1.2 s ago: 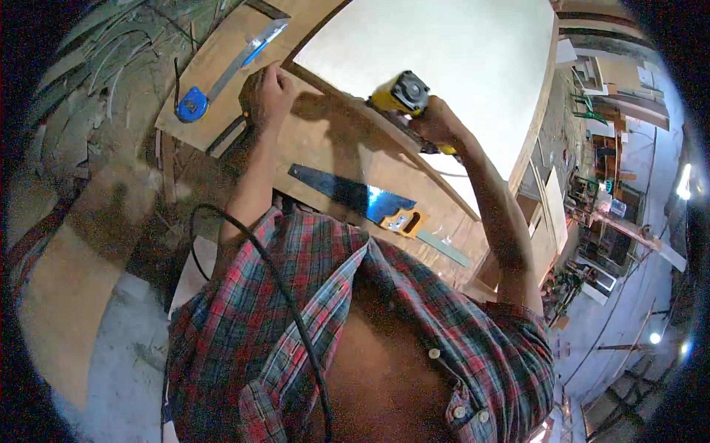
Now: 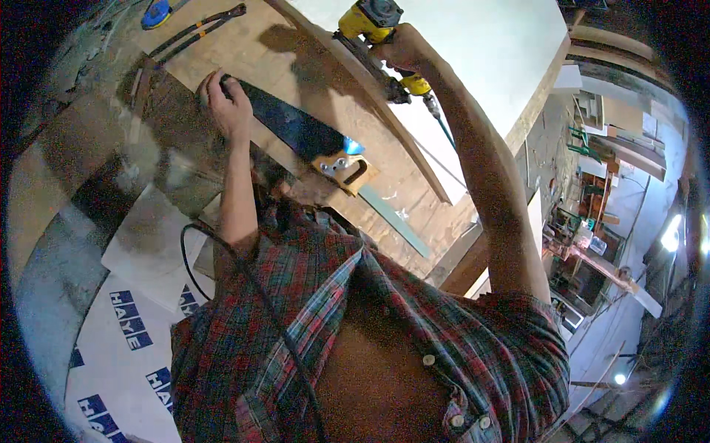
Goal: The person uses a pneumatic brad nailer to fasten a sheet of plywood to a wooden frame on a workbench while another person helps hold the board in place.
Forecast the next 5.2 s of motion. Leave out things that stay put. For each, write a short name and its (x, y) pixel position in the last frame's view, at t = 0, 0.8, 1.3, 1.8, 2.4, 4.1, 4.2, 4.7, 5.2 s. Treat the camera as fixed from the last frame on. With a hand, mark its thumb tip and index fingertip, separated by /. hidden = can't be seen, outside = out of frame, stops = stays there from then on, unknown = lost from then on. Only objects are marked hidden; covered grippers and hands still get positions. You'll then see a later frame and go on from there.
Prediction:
yellow and black pneumatic brad nailer: (377, 39) (387, 52) (394, 64) (402, 71) (406, 75) (438, 125) (442, 136) (453, 156) (462, 174)
left hand: (237, 74)/(223, 63) (223, 73)/(218, 66) (224, 74)/(217, 65) (224, 72)/(217, 63) (223, 72)/(215, 64) (215, 73)/(204, 65) (220, 72)/(209, 64) (219, 69)/(209, 61) (215, 69)/(206, 62)
right hand: (370, 50)/(377, 48) (376, 60)/(380, 59) (386, 73)/(393, 76) (393, 81)/(399, 80) (402, 87)/(405, 85) (442, 137)/(438, 130) (444, 147)/(440, 140) (452, 166)/(449, 155) (463, 189)/(457, 172)

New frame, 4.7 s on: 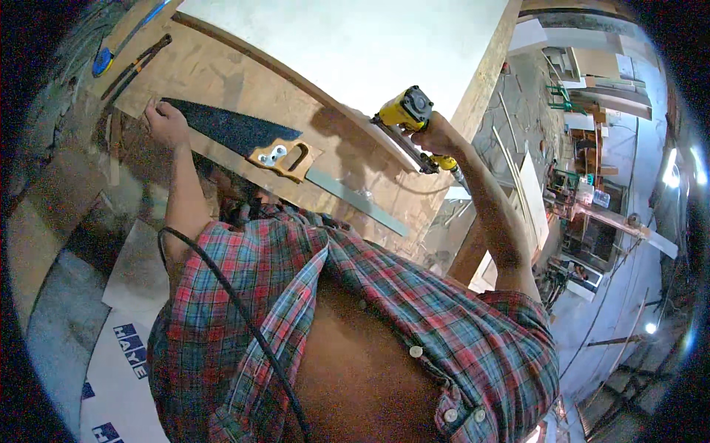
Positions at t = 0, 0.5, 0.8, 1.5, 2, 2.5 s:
yellow and black pneumatic brad nailer: (407, 122) (423, 138) (421, 138) (434, 153) (463, 209) (412, 284)
left hand: (162, 98)/(153, 93) (159, 99)/(151, 95) (156, 99)/(148, 97) (155, 100)/(148, 99) (164, 86)/(153, 83) (199, 202)/(196, 199)
right hand: (408, 132)/(403, 122) (429, 153)/(417, 137) (421, 151)/(417, 139) (436, 166)/(429, 150) (455, 215)/(459, 212) (405, 281)/(406, 280)

